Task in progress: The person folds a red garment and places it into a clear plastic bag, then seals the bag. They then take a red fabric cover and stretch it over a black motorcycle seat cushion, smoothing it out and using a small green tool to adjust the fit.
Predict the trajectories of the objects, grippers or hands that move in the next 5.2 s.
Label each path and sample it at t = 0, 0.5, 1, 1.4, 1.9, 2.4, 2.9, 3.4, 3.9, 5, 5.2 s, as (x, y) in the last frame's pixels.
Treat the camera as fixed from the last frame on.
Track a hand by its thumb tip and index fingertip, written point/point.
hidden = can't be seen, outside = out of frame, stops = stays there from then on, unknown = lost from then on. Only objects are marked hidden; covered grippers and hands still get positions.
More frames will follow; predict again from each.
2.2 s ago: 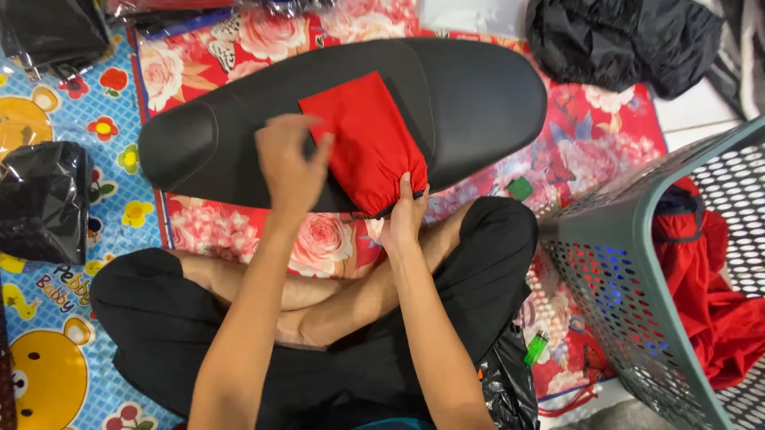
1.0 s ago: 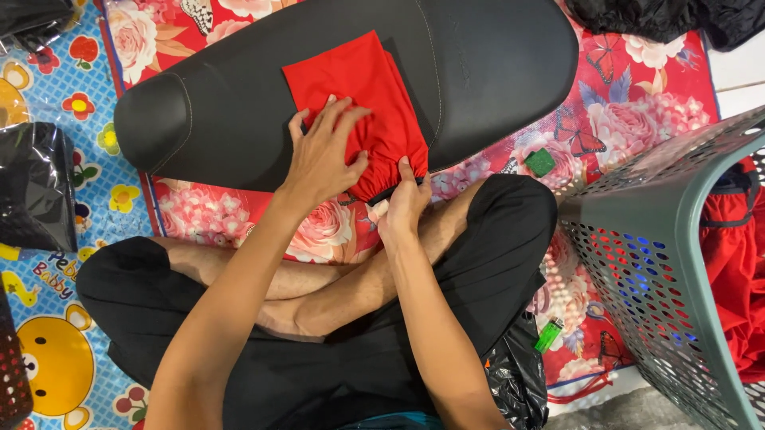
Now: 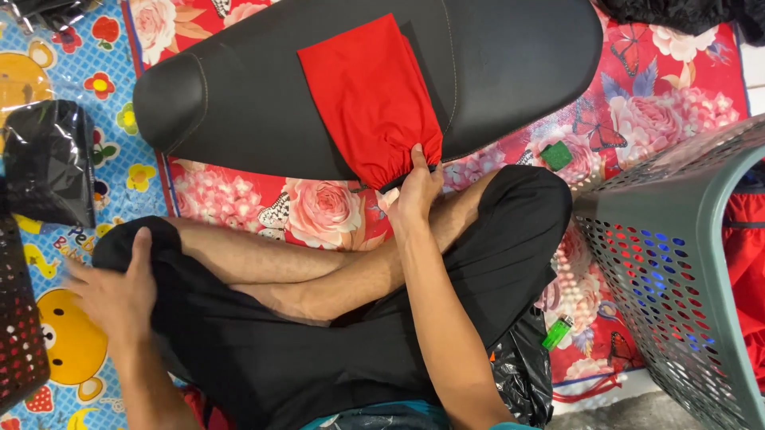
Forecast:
red fabric cover: (371, 102) (370, 97) (377, 106) (427, 70) (377, 91) (380, 100) (380, 101) (364, 101) (361, 130) (355, 132) (348, 126)
left hand: (146, 235)/(82, 258) (398, 192)/(397, 159) (312, 13)/outside (276, 74)/(338, 61) (347, 86)/(329, 93) (350, 63)/(338, 43) (352, 43)/(335, 47) (262, 35)/(289, 56) (319, 95)/(328, 115) (479, 39)/outside (495, 49)/outside
right hand: (420, 149)/(420, 141) (421, 152)/(421, 151) (426, 152)/(423, 147) (407, 145)/(392, 125) (367, 180)/(362, 149) (366, 164)/(364, 153) (363, 179)/(355, 136) (383, 154)/(398, 125) (406, 148)/(401, 155) (388, 161)/(396, 150) (392, 162)/(389, 146)

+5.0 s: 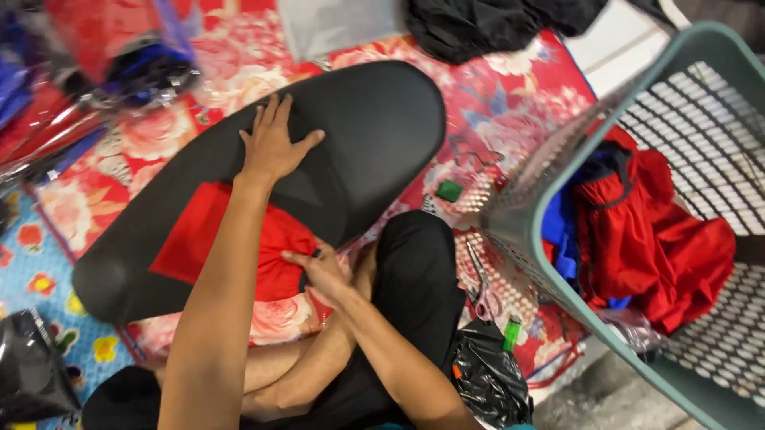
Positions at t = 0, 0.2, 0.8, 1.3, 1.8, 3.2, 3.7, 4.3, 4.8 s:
red fabric cover: (245, 242) (232, 244) (231, 305) (276, 201) (281, 207) (299, 192) (297, 196) (297, 196) (272, 214)
clear plastic bag: hidden hidden hidden hidden hidden (192, 341) (29, 288) (113, 305) (81, 307)
left hand: (318, 134)/(286, 102) (336, 136)/(292, 100) (294, 147)/(301, 125) (244, 157)/(235, 162) (232, 343)/(227, 342) (150, 360)/(144, 363) outside (174, 338)/(163, 349) (128, 301)/(105, 293)
right hand: (283, 256)/(292, 240) (283, 257)/(281, 241) (266, 297)/(256, 277) (312, 222)/(323, 216) (316, 221)/(324, 215) (336, 220)/(334, 215) (337, 226)/(328, 218) (335, 226)/(335, 222) (309, 237)/(319, 226)

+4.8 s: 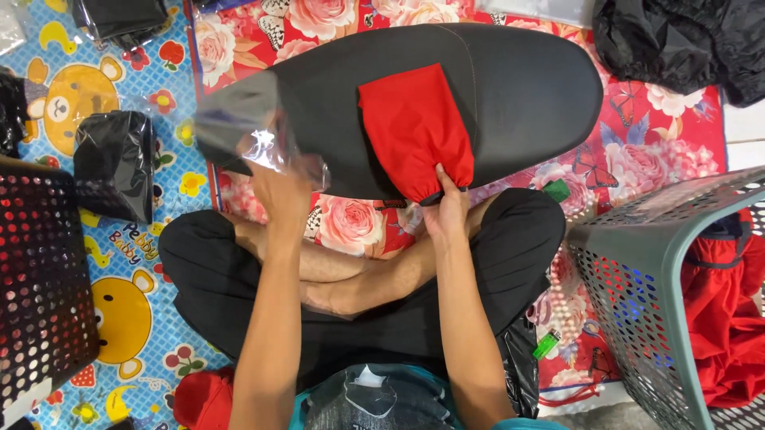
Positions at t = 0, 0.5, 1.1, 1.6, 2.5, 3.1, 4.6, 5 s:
red fabric cover: (416, 129) (465, 120) (468, 125) (434, 138) (438, 144) (478, 152) (433, 184) (436, 180)
clear plastic bag: (253, 129) (350, 65) (342, 95) (314, 111) (321, 102) (337, 103) (334, 99) (341, 113)
left hand: (291, 143)/(272, 127) (333, 111)/(331, 92) (285, 126)/(301, 101) (308, 169)/(313, 148) (323, 159)/(319, 160) (342, 157)/(347, 150) (351, 154)/(347, 150) (341, 176)/(342, 186)
right hand: (441, 164)/(450, 159) (482, 161)/(487, 159) (482, 161)/(486, 157) (452, 178)/(459, 173) (476, 178)/(485, 163) (530, 193)/(534, 177) (480, 216)/(482, 199) (477, 216)/(481, 198)

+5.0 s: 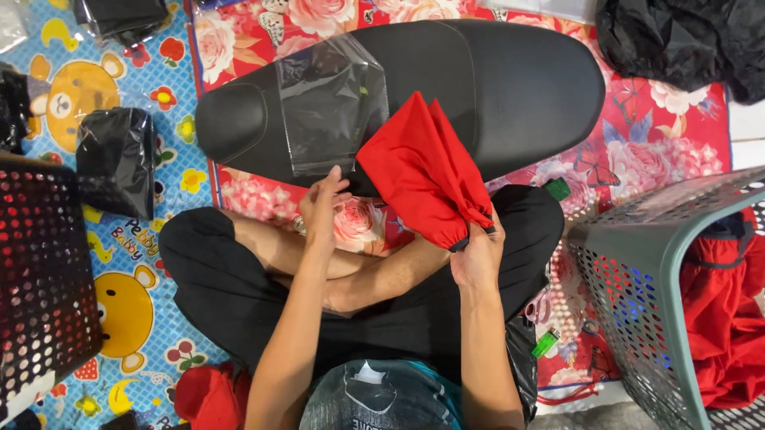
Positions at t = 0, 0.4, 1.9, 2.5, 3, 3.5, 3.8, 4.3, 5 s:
red fabric cover: (427, 171) (426, 171) (382, 183) (388, 224) (371, 244) (375, 218) (390, 194) (382, 217) (410, 187)
clear plastic bag: (331, 105) (298, 103) (288, 97) (304, 108) (304, 108) (293, 77) (288, 62) (281, 43) (274, 78)
left hand: (332, 169)/(334, 180) (268, 137)/(251, 132) (301, 124)/(312, 116) (345, 225)/(345, 192) (321, 221)/(326, 208) (277, 144)/(295, 132) (268, 52)/(251, 27) (279, 54)/(271, 50) (320, 123)/(312, 115)
right hand: (468, 207)/(472, 189) (469, 209)/(473, 191) (438, 222)/(445, 210) (451, 237)/(456, 222) (445, 253)/(431, 221) (443, 231)/(430, 216) (446, 221)/(443, 206) (439, 232)/(437, 222) (458, 227)/(457, 213)

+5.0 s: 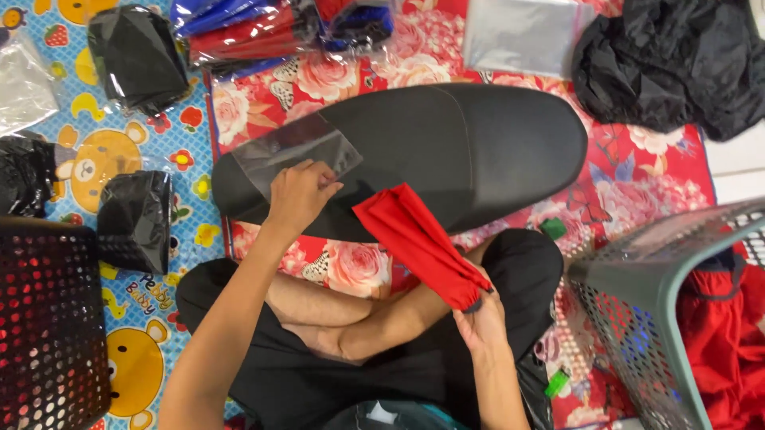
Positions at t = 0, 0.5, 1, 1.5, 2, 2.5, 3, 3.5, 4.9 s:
red fabric cover: (421, 245) (404, 251) (390, 248) (390, 245) (389, 245) (361, 224) (361, 212) (363, 208) (358, 206)
left hand: (336, 190)/(329, 182) (321, 197)/(327, 184) (324, 200)/(327, 193) (322, 197)/(329, 187) (330, 196)/(328, 187) (332, 194)/(325, 175) (300, 199)/(329, 175) (311, 180)/(311, 177) (315, 200)/(311, 178)
right hand: (469, 283)/(467, 269) (453, 288)/(453, 271) (440, 282)/(438, 264) (442, 282)/(441, 264) (442, 280)/(440, 264) (414, 255)/(418, 248) (414, 245)/(412, 232) (414, 242)/(413, 231) (403, 243)/(402, 233)

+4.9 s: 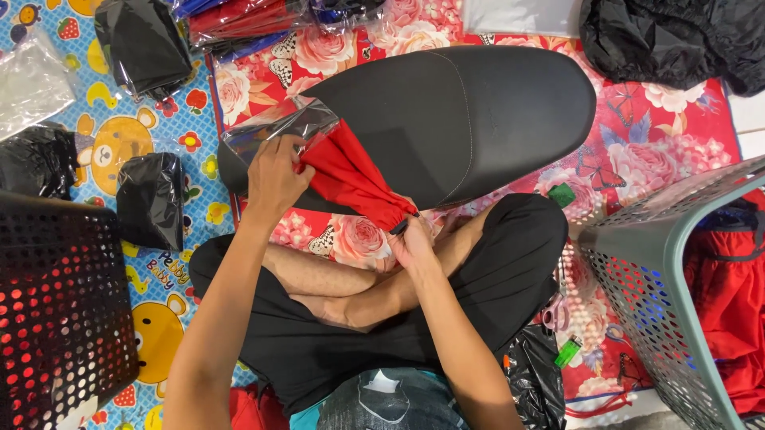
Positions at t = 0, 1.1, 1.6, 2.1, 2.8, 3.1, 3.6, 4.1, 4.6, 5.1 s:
red fabric cover: (353, 176) (367, 176) (376, 178) (409, 196) (390, 197) (381, 207) (384, 206) (397, 230) (391, 242) (414, 249)
clear plastic bag: (282, 127) (314, 116) (330, 110) (336, 109) (336, 113) (336, 118) (334, 117) (348, 124) (353, 125) (358, 117)
left hand: (306, 168)/(300, 146) (339, 128)/(346, 118) (364, 130)/(363, 119) (354, 157)/(361, 162) (357, 179)/(349, 170) (349, 177)/(353, 173) (343, 174)/(346, 177) (341, 182)/(354, 190) (359, 182)/(371, 166) (360, 167)/(375, 148)
right hand: (399, 211)/(398, 201) (409, 219)/(406, 206) (412, 218)/(414, 212) (466, 242)/(464, 216) (449, 225)/(448, 211) (433, 230)/(422, 216) (443, 229)/(436, 214) (423, 187)/(400, 208) (382, 227)/(388, 218) (398, 231)/(408, 212)

